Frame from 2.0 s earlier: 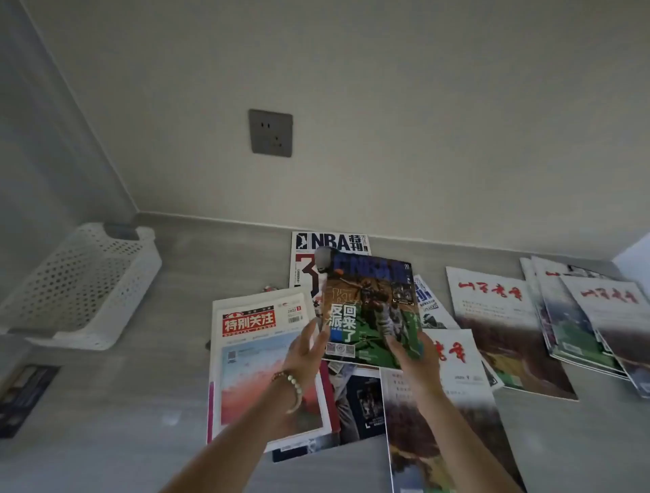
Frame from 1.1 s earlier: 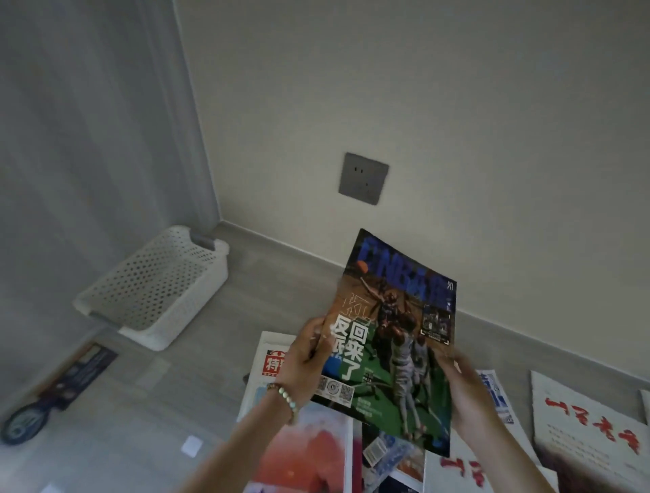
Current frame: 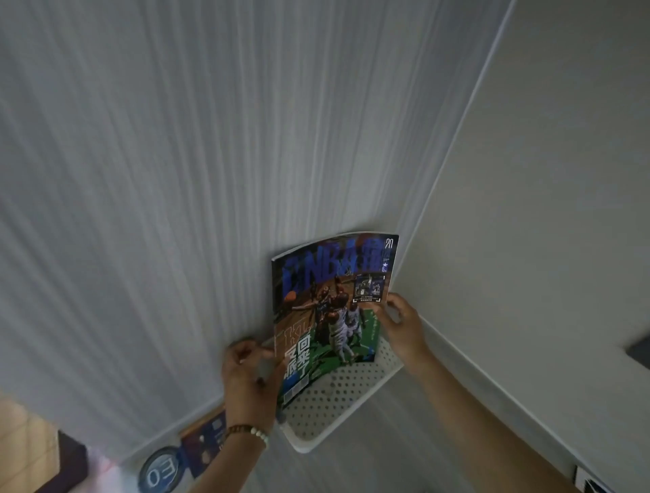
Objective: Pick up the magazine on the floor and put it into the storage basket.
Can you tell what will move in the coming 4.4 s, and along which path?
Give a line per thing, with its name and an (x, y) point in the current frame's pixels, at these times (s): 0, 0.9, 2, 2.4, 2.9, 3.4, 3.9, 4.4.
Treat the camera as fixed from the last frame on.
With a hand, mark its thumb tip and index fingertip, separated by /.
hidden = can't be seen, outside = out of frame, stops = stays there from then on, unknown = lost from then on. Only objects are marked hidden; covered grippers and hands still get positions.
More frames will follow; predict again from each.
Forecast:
dark NBA magazine with green court cover: (330, 310) (332, 390) stops
Special Focus magazine with blue and red cover: outside outside outside (438, 466) (340, 284) (319, 323) (318, 324) (316, 327)
left hand: (286, 359)/(266, 351) (418, 475)/(401, 433) outside (389, 417)/(395, 407) (291, 289)/(291, 274) (285, 330)/(287, 324) (286, 330)/(265, 314) outside/(390, 481)
right hand: (372, 304)/(371, 302) (463, 415)/(472, 383) outside (532, 467)/(520, 452) (388, 263)/(389, 264) (357, 291)/(353, 292) (370, 306)/(375, 293) outside

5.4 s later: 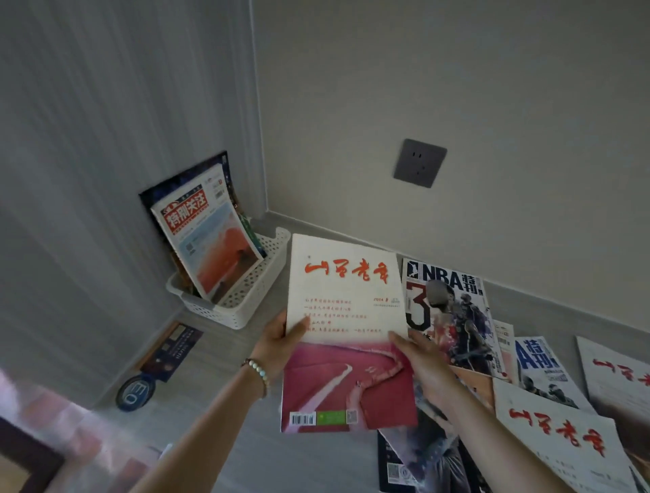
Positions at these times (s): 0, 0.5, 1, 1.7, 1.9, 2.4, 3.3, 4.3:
white and pink magazine with red calligraphy: (347, 333) (241, 182) (207, 204) (210, 228) stops
magazine with woman on cover: (421, 442) (421, 442) (421, 442) (421, 442) (421, 442) (421, 442) (389, 397) (247, 205)
left hand: (311, 320)/(313, 311) (194, 206)/(203, 199) (181, 232)/(186, 223) (185, 259)/(179, 252) (181, 258)/(166, 253) (337, 319)/(327, 306) (347, 380)/(324, 366) (207, 235)/(205, 220)
right hand: (386, 332)/(386, 328) (292, 184)/(294, 179) (237, 196)/(239, 195) (242, 215)/(247, 205) (258, 219)/(263, 207) (381, 292)/(386, 279) (426, 395)/(436, 388) (290, 205)/(290, 203)

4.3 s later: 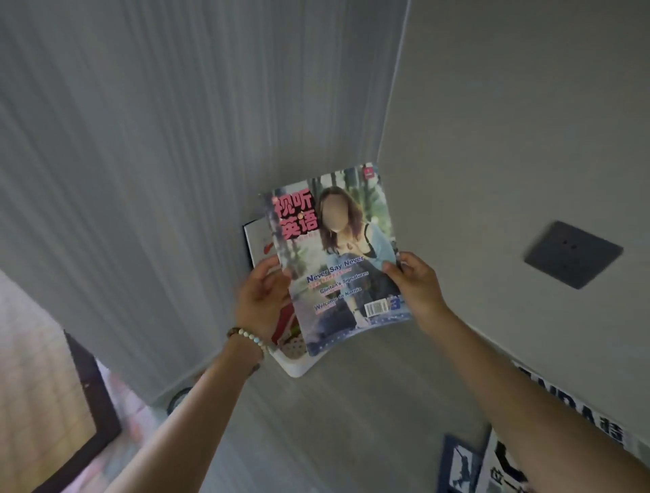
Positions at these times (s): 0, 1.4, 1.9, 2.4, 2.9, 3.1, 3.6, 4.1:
magazine with woman on cover: (337, 256) (285, 272) (285, 272) (285, 272) (285, 272) (285, 272) (285, 272) hidden
white NBA magazine with large 3: (513, 457) (513, 457) (513, 457) (563, 472) (539, 448) (509, 407) (368, 264) (307, 241)
left hand: (289, 280)/(290, 266) (294, 306)/(292, 305) (445, 378)/(434, 365) (521, 436)/(509, 427) (504, 424)/(502, 407) (476, 391)/(478, 375) (323, 284)/(325, 272) (276, 284)/(275, 272)
right hand: (382, 267)/(383, 264) (354, 285)/(362, 269) (523, 404)/(537, 390) outside (597, 481)/(612, 482) (562, 431)/(554, 428) (416, 264)/(420, 256) (345, 235)/(345, 233)

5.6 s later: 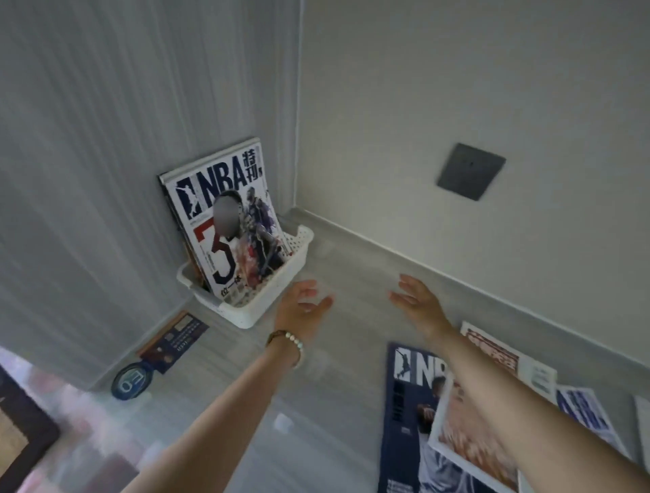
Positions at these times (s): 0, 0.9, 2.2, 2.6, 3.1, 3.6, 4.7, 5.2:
white and brown magazine with red calligraphy: hidden outside (265, 195) (243, 211) (247, 233) (234, 227) stops
Special Focus magazine with peach field cover: (487, 417) (487, 417) (487, 417) hidden hidden hidden (508, 426) (479, 355)
left hand: (333, 297)/(320, 286) outside (212, 222)/(206, 204) (208, 240)/(203, 230) (218, 259)/(217, 250) (253, 254)/(244, 242) (466, 399)/(458, 387) (438, 337)/(445, 324)
right hand: (387, 294)/(397, 277) outside (324, 181)/(323, 179) (280, 194)/(280, 193) (276, 217)/(276, 213) (316, 237)/(325, 222) (546, 440)/(568, 440) (511, 369)/(507, 373)

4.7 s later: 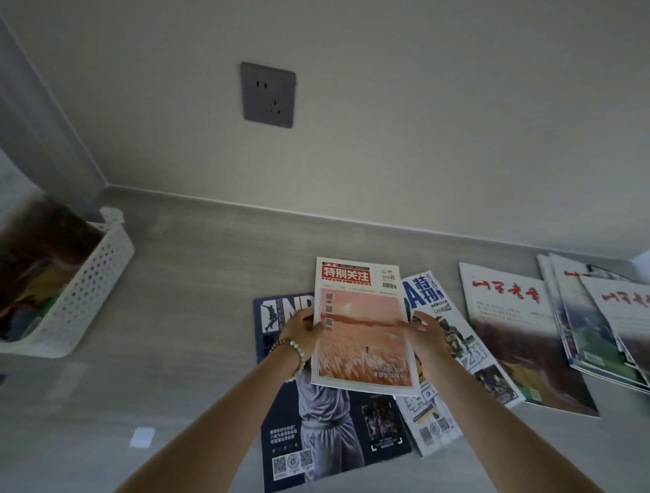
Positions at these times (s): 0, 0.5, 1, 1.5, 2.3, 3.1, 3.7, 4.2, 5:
Special Focus magazine with peach field cover: (363, 325) (320, 278) (60, 184) outside outside stops
navy NBA magazine with Wolves player: (320, 407) (320, 407) (320, 407) (320, 407) (320, 407) (320, 407) (329, 381) (247, 285) outside
left hand: (324, 320)/(320, 312) (274, 276)/(278, 262) (15, 261)/(1, 250) outside outside (271, 322)/(249, 314) (292, 344)/(291, 340) (181, 273)/(185, 256) outside
right hand: (392, 322)/(410, 314) (353, 278)/(355, 282) (137, 164)/(136, 169) (6, 176)/(3, 178) (66, 201)/(61, 186) (341, 298)/(349, 286) (333, 345)/(346, 321) (286, 269)/(283, 263) outside

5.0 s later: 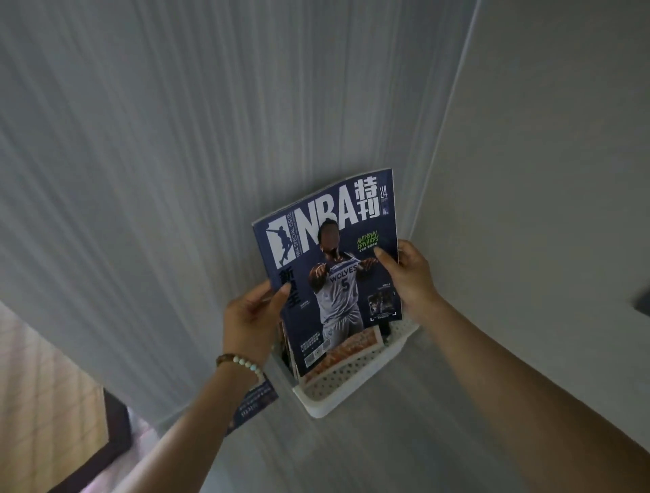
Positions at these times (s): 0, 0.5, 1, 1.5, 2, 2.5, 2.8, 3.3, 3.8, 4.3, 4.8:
navy NBA magazine with Wolves player: (333, 272) (337, 296) (334, 286) (334, 286) (334, 286) (334, 286) (334, 286) (334, 286) (334, 286) hidden hidden
white NBA playoffs magazine with blue title: hidden hidden hidden hidden hidden outside outside outside (352, 251) (340, 290) (339, 304)
left hand: (288, 290)/(289, 276) (297, 315)/(285, 316) (382, 368)/(373, 371) outside outside outside outside (492, 407)/(501, 410) (295, 276)/(305, 278) (305, 315)/(310, 306) (300, 319)/(285, 324)
right hand: (375, 249)/(379, 245) (371, 282)/(375, 273) (457, 354)/(466, 338) outside outside outside outside outside (400, 253)/(399, 240) (372, 282)/(372, 271) (381, 298)/(394, 278)

